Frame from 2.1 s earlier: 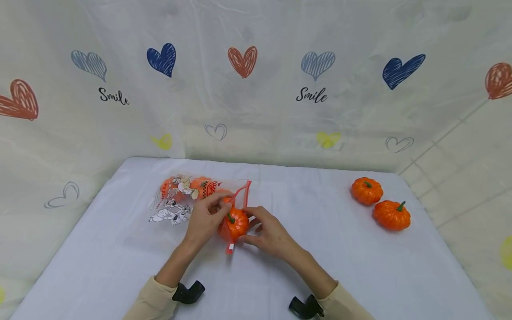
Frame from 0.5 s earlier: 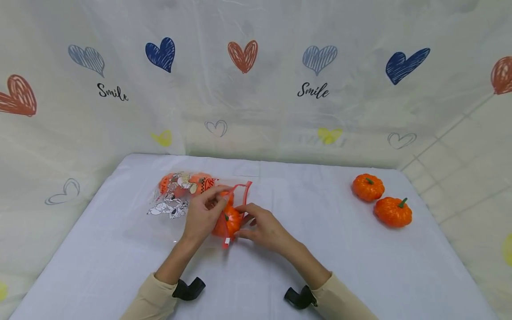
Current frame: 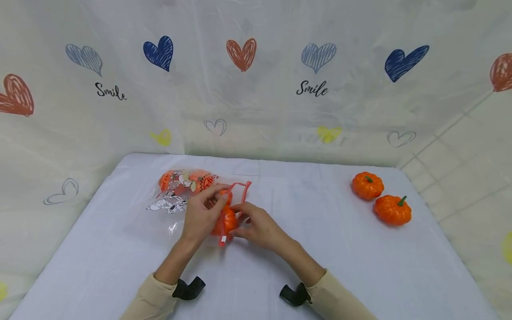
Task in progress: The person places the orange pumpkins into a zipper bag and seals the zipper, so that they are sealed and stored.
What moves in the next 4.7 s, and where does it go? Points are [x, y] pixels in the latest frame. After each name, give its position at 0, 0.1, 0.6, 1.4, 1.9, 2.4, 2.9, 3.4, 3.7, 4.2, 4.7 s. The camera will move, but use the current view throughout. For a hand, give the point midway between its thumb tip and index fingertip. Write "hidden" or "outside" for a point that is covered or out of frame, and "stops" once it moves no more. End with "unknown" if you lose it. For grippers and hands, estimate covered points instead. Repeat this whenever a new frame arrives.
right hand: [235, 223] [234, 223] [231, 222] [230, 217] [232, 217] [262, 212] [289, 203] [298, 201] [309, 197] [329, 195] [346, 190]

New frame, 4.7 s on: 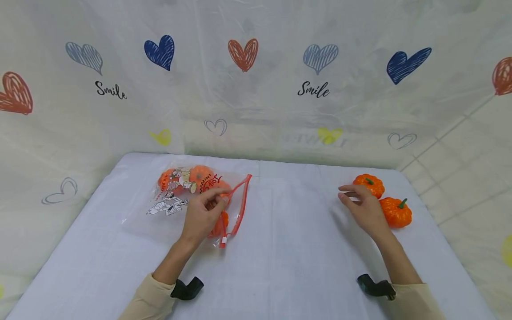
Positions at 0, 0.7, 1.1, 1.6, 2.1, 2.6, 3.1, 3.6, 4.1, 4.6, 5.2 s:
small orange pumpkin: [369, 187] [369, 187] [369, 187] [369, 187] [366, 187] [354, 192] [345, 196] [334, 200] [328, 203] [318, 206] [308, 208]
right hand: [347, 192] [362, 188] [375, 184] [382, 181] [381, 180] [364, 186] [352, 196] [339, 200] [336, 203] [329, 207] [322, 209]

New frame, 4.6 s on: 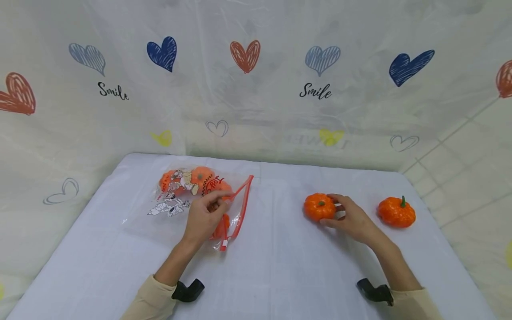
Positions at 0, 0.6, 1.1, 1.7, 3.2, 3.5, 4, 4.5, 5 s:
small orange pumpkin: [319, 208] [310, 210] [299, 213] [288, 215] [262, 221] [256, 223] [247, 226] [244, 224] [238, 224]
right hand: [330, 209] [324, 211] [313, 215] [302, 217] [274, 223] [268, 225] [260, 226] [256, 225] [249, 225]

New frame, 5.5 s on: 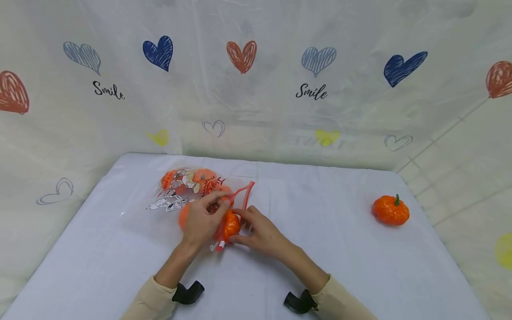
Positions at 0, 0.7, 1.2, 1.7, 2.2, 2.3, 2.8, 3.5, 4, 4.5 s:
small orange pumpkin: [227, 225] [224, 227] [224, 227] [220, 227] [217, 228] [216, 228] [212, 227] [209, 225] [209, 229] [209, 229]
right hand: [237, 227] [236, 228] [236, 230] [237, 231] [235, 232] [234, 233] [233, 233] [233, 234] [240, 229] [259, 222]

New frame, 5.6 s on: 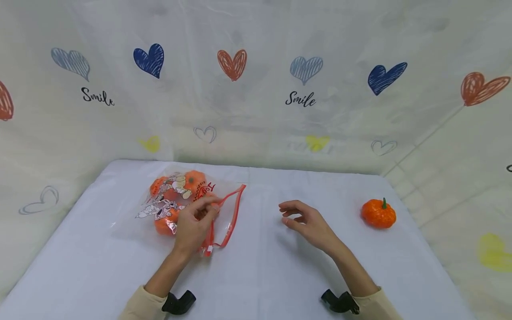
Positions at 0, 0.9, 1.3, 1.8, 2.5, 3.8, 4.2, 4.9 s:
right hand: [287, 215] [319, 205] [335, 202] [350, 200] [379, 197] [395, 208] [394, 210] [381, 210]

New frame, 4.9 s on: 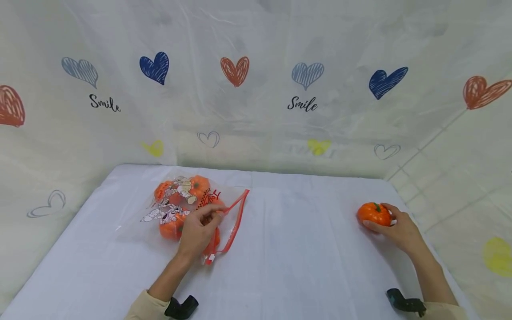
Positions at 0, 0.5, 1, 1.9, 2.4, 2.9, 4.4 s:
small orange pumpkin: [374, 217] [365, 219] [352, 219] [326, 223] [312, 227] [303, 229] [272, 235]
right hand: [385, 214] [380, 217] [365, 221] [339, 226] [326, 232] [318, 232] [284, 238]

